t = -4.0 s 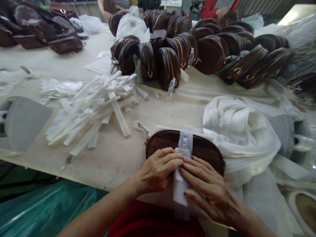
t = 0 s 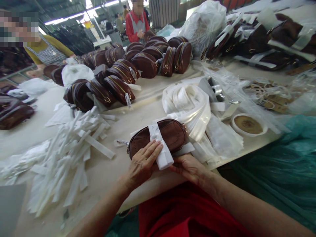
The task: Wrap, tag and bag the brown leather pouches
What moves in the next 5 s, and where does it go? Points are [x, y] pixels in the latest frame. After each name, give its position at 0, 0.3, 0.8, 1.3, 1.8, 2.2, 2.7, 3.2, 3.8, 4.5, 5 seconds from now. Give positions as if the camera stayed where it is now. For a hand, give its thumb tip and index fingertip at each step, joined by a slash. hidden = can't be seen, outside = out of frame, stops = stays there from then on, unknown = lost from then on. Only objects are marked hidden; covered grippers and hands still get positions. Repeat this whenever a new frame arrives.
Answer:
folded white-wrapped strap: [162, 153] [163, 153] [162, 152] [164, 153] [162, 148] [163, 147] [162, 150] [163, 149] [162, 147] [161, 148] [159, 147]
translucent plastic band: [155, 131] [154, 131] [154, 130] [160, 157] [158, 150] [159, 148] [158, 156] [153, 156] [147, 147] [151, 140] [152, 137]
left hand: [159, 161]/[163, 145] [157, 156]/[163, 144] [158, 156]/[162, 145] [158, 159]/[164, 150] [160, 167]/[163, 150] [167, 162]/[164, 150] [163, 158]/[165, 152] [163, 159]/[165, 152] [162, 161]/[165, 152] [159, 167]/[162, 163] [161, 162]/[165, 155]
right hand: [167, 161]/[166, 154] [178, 166]/[176, 158] [177, 172]/[174, 178] [177, 186]/[170, 186] [174, 177]/[168, 176] [176, 175]/[168, 177] [179, 183]/[171, 183] [171, 183]/[166, 188] [164, 160]/[158, 164] [155, 142]/[155, 147] [156, 142]/[156, 146]

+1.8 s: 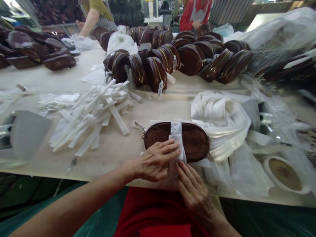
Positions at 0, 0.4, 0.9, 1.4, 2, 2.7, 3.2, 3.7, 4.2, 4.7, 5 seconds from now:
translucent plastic band: [178, 150] [178, 149] [177, 156] [175, 155] [172, 143] [173, 137] [175, 134] [177, 137] stops
left hand: [171, 166]/[181, 152] [179, 165]/[180, 152] [178, 159]/[181, 154] [176, 160]/[180, 154] [174, 161]/[181, 154] [170, 166]/[174, 164] [174, 162]/[181, 157] [172, 161]/[182, 157] [172, 160]/[184, 156] [170, 158]/[185, 155] [173, 160]/[182, 156]
right hand: [183, 183]/[175, 178] [184, 182]/[174, 179] [187, 192]/[176, 186] [182, 190]/[172, 190] [185, 165]/[175, 165] [176, 140]/[174, 145] [175, 140]/[175, 145] unknown

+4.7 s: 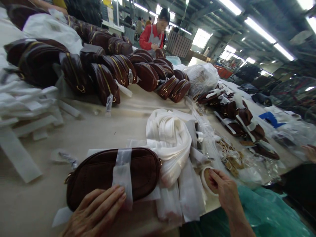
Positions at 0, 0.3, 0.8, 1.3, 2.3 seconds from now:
left hand: [106, 212]/[126, 201] [110, 214]/[124, 200] [112, 214]/[123, 201] [110, 214]/[123, 200] [29, 160]/outside
right hand: [208, 170]/[206, 172] [209, 182]/[208, 180] [123, 175]/[126, 181] [125, 162]/[132, 155] [139, 202]/[128, 202]

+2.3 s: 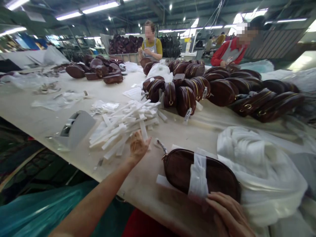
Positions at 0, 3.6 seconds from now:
right hand: [219, 211]/[208, 202] outside

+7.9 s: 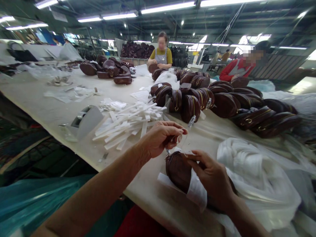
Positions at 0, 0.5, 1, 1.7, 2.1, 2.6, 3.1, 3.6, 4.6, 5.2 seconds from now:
kraft hang tag with string: [188, 155] [195, 156] [170, 155] [191, 160] [188, 163] [171, 159] [179, 154] [174, 144] [172, 150] [172, 159]
left hand: [184, 134]/[186, 133] [182, 131]/[187, 128] [186, 132]/[193, 129] [181, 131]/[186, 130] [185, 140]/[185, 136] [171, 137]/[174, 133] [161, 145]/[162, 140] [164, 141]/[164, 142] [163, 159]/[165, 154] [161, 162]/[163, 159]
right hand: [189, 160]/[188, 155] [197, 158]/[193, 152] [187, 155]/[184, 156] [198, 162]/[197, 173] [194, 162]/[190, 160] [174, 133]/[169, 145] [170, 140]/[170, 143] [167, 142]/[165, 140] [171, 148]/[171, 153] [170, 152]/[169, 159]

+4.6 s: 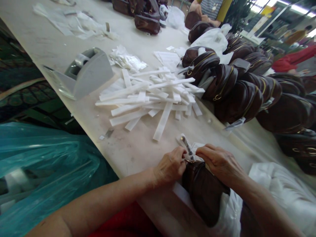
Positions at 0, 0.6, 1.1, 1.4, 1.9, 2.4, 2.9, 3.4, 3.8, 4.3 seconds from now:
kraft hang tag with string: [200, 157] [197, 168] [197, 167] hidden hidden hidden hidden [212, 172] [197, 172] [198, 174]
left hand: [182, 162]/[187, 157] [179, 165]/[184, 163] [178, 159]/[179, 164] [174, 153]/[175, 158] [177, 154]/[178, 154] [179, 149]/[178, 150] [184, 151]/[181, 151] [180, 146]/[182, 148] [178, 146]/[180, 147] [179, 148]/[179, 151]
right hand: [200, 154]/[196, 158] [196, 159]/[191, 166] [194, 157]/[186, 158] [185, 159]/[182, 161] [187, 156]/[185, 159] [189, 154]/[189, 158] [193, 158]/[187, 151] [209, 186]/[194, 159] [198, 169]/[197, 166] [197, 159]/[192, 148]

